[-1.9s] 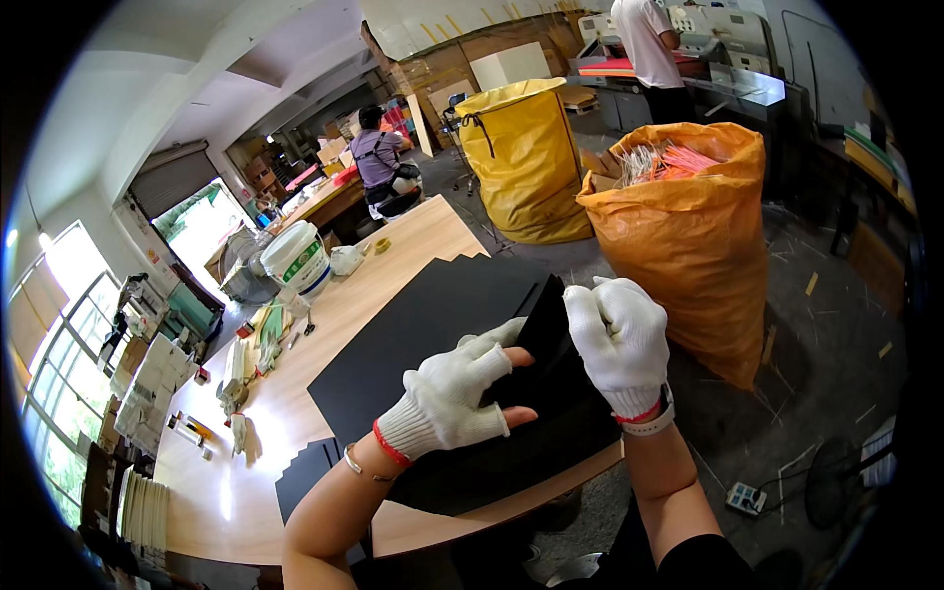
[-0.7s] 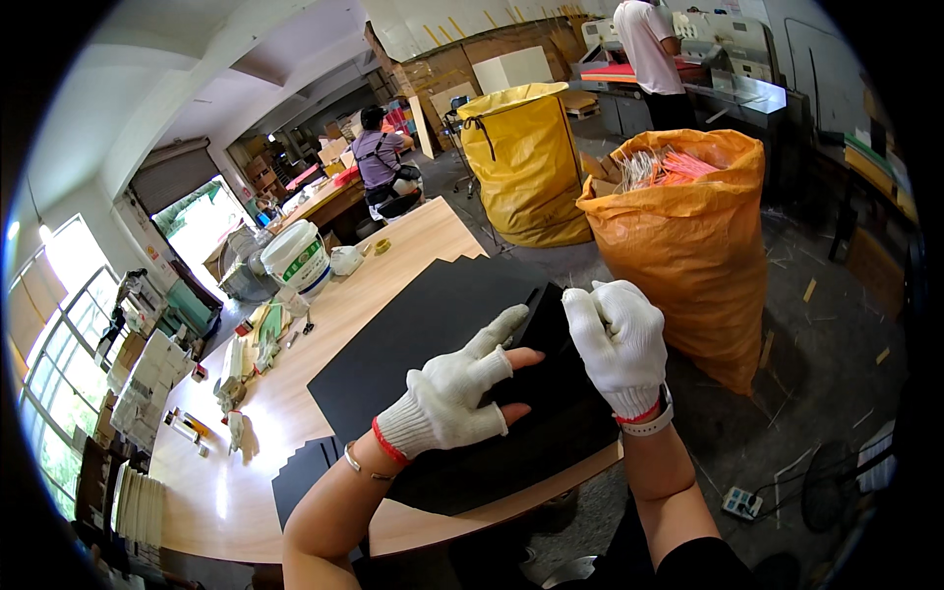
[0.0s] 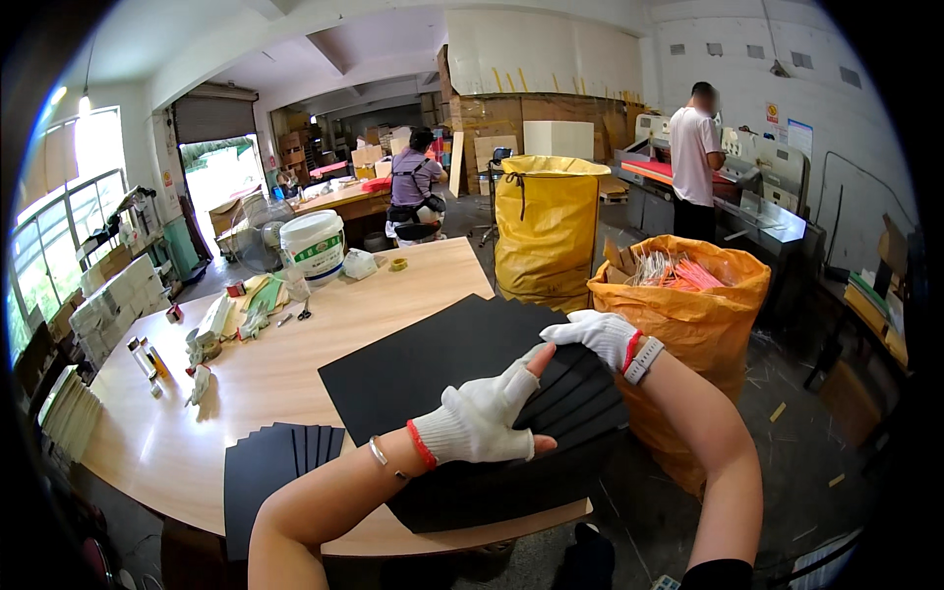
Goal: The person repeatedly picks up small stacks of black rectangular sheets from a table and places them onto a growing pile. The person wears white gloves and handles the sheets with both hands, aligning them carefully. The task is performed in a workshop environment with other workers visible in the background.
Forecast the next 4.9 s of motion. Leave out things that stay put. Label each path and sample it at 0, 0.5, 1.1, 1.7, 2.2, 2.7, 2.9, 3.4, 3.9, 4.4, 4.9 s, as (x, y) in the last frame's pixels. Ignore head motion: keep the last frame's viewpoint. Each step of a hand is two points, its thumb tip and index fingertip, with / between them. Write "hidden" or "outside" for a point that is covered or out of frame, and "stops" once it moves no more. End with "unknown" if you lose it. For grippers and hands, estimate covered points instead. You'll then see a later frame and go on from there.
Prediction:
small stack of black sheets: (465, 372) (464, 357) (387, 412) (252, 486) (312, 444) stops
small stack of black sheets: hidden hidden hidden hidden hidden (493, 396) (502, 400) (506, 388) stops
left hand: (543, 442)/(544, 342) (368, 382)/(277, 329) (313, 468)/(318, 448) (262, 529)/(258, 525) (262, 574)/(231, 557) (505, 445)/(509, 433) (514, 444)/(515, 436) (511, 440)/(499, 431) (519, 457)/(486, 425) (511, 445)/(540, 402) (508, 430)/(547, 413)
right hand: (551, 328)/(561, 334) (578, 326)/(573, 312) (569, 314)/(559, 327) (555, 316)/(551, 328) (552, 321)/(545, 329) (616, 435)/(611, 414) (609, 408)/(612, 401) (586, 381)/(592, 366) (594, 375)/(595, 368) (589, 374)/(591, 361) (588, 374)/(588, 373)

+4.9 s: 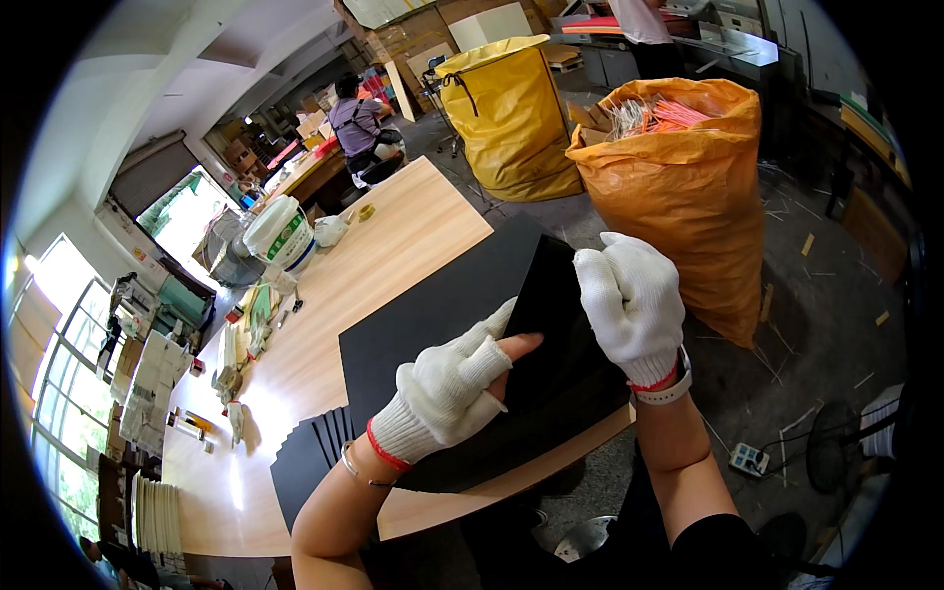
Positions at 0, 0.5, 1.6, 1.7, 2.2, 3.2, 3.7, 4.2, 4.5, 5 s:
small stack of black sheets: (472, 317) (468, 318) (459, 317) (462, 315) (463, 313) (455, 316) stops
left hand: (496, 373)/(536, 339) (525, 397)/(509, 340) (514, 378)/(522, 341) (519, 381)/(523, 341) (507, 378)/(534, 328) (527, 389)/(519, 341) (505, 371)/(534, 319) (519, 386)/(538, 330) (502, 362)/(542, 333) (528, 389)/(529, 334)
right hand: (575, 268)/(575, 266) (576, 266)/(577, 256) (574, 269)/(578, 270) (574, 269)/(579, 269) (581, 262)/(583, 274) (579, 268)/(583, 268) (579, 261)/(588, 284) (577, 274)/(575, 257) (588, 260)/(595, 284) (585, 260)/(590, 281)

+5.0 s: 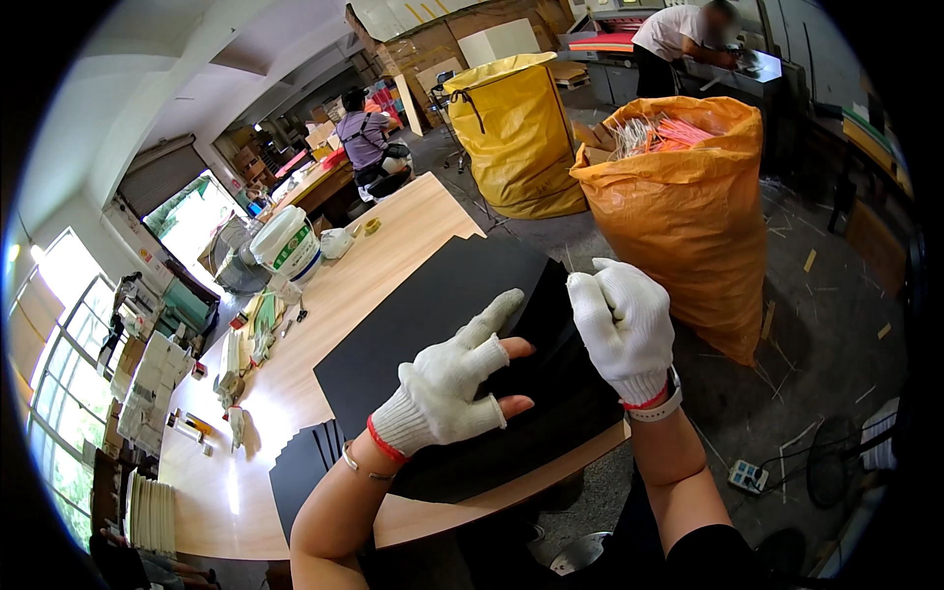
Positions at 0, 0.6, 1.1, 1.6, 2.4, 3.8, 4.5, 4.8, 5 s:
small stack of black sheets: (450, 332) (449, 332) (448, 332) (450, 330) (448, 330) (455, 306) (279, 487) (269, 505) (285, 508)
left hand: (521, 403)/(523, 351) (516, 405)/(533, 349) (501, 388)/(539, 349) (526, 407)/(524, 351) (517, 403)/(534, 350) (352, 383)/(306, 351) (305, 548)/(302, 535) (307, 552)/(301, 542) (317, 545)/(313, 538)
right hand: (575, 282)/(581, 302) (574, 279)/(588, 312) (571, 287)/(593, 317) (576, 278)/(597, 317) (572, 282)/(595, 319) (569, 241)/(559, 222) (530, 236)/(536, 258) (522, 239)/(527, 260) (526, 235)/(533, 255)

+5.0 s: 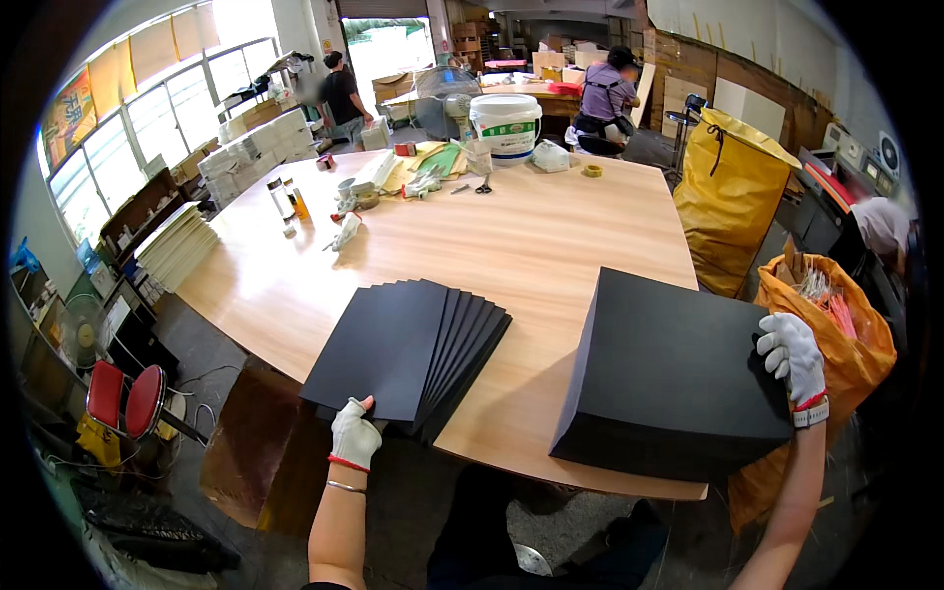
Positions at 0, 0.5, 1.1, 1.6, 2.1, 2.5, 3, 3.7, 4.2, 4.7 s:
small stack of black sheets: (398, 351) (619, 349) stops
small stack of black sheets: hidden (683, 357) (704, 352) (703, 347) (706, 343) (707, 344) (700, 339) stops
left hand: (363, 397)/(362, 387) (362, 427)/(330, 388) (716, 412)/(721, 403) (717, 407)/(714, 395) (719, 418)/(727, 386) (714, 420)/(749, 386) (715, 393)/(747, 388) (729, 403)/(768, 380) (723, 416)/(761, 388) (723, 416)/(742, 386)
right hand: (783, 310)/(767, 324) (790, 321)/(775, 326) (782, 423)/(794, 407) (794, 376)/(802, 366) (799, 379)/(800, 372) (799, 378)/(803, 365) (799, 375)/(800, 374) (795, 373)/(798, 372) (794, 375)/(800, 371) (801, 374)/(794, 381)

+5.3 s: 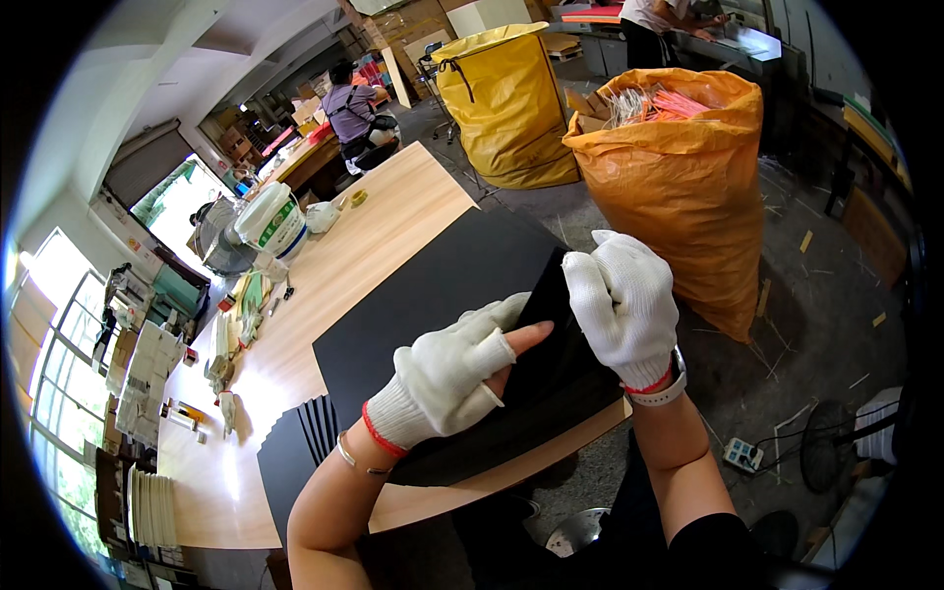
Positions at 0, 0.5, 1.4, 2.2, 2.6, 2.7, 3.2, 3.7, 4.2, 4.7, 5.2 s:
left hand: (502, 377)/(539, 325) (503, 379)/(536, 328) (502, 374)/(542, 315) (506, 379)/(541, 331) (521, 386)/(527, 337) (524, 393)/(525, 335) (507, 378)/(536, 335) (508, 380)/(540, 332) (513, 375)/(523, 341) (510, 372)/(532, 327) (522, 394)/(533, 334)
right hand: (569, 270)/(570, 272) (566, 277)/(567, 270) (571, 265)/(579, 284) (572, 271)/(581, 287) (579, 265)/(577, 280) (579, 265)/(576, 279) (571, 270)/(575, 276) (570, 275)/(571, 278) (578, 260)/(591, 293) stops

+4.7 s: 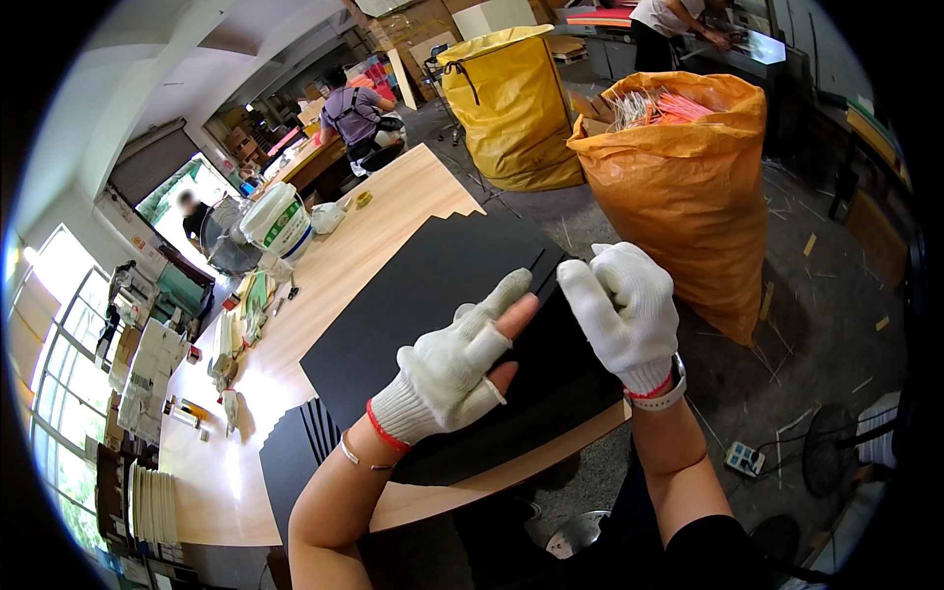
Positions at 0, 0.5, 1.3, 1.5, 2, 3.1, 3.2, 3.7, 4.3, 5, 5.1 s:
small stack of black sheets: (443, 314) (441, 316) (454, 306) (465, 290) (459, 322) (303, 485) (304, 455) stops
small stack of black sheets: hidden hidden hidden hidden hidden hidden hidden (439, 349) (471, 317) stops
left hand: (508, 372)/(530, 329) (520, 394)/(531, 335) (534, 396)/(490, 259) (459, 362)/(427, 265) (357, 430)/(362, 409) (307, 556)/(301, 544) (312, 561)/(303, 549) (443, 459)/(442, 430) (509, 390)/(502, 380) (516, 406)/(472, 379) (515, 405)/(472, 378)
right hand: (569, 267)/(588, 295) (571, 264)/(587, 294) (520, 219)/(533, 242) (529, 231)/(524, 231) (541, 225)/(533, 220) (519, 225)/(525, 242) (523, 224)/(527, 240) (629, 297)/(622, 276) (530, 298)/(552, 285) (572, 279)/(568, 267) (572, 281)/(566, 266)

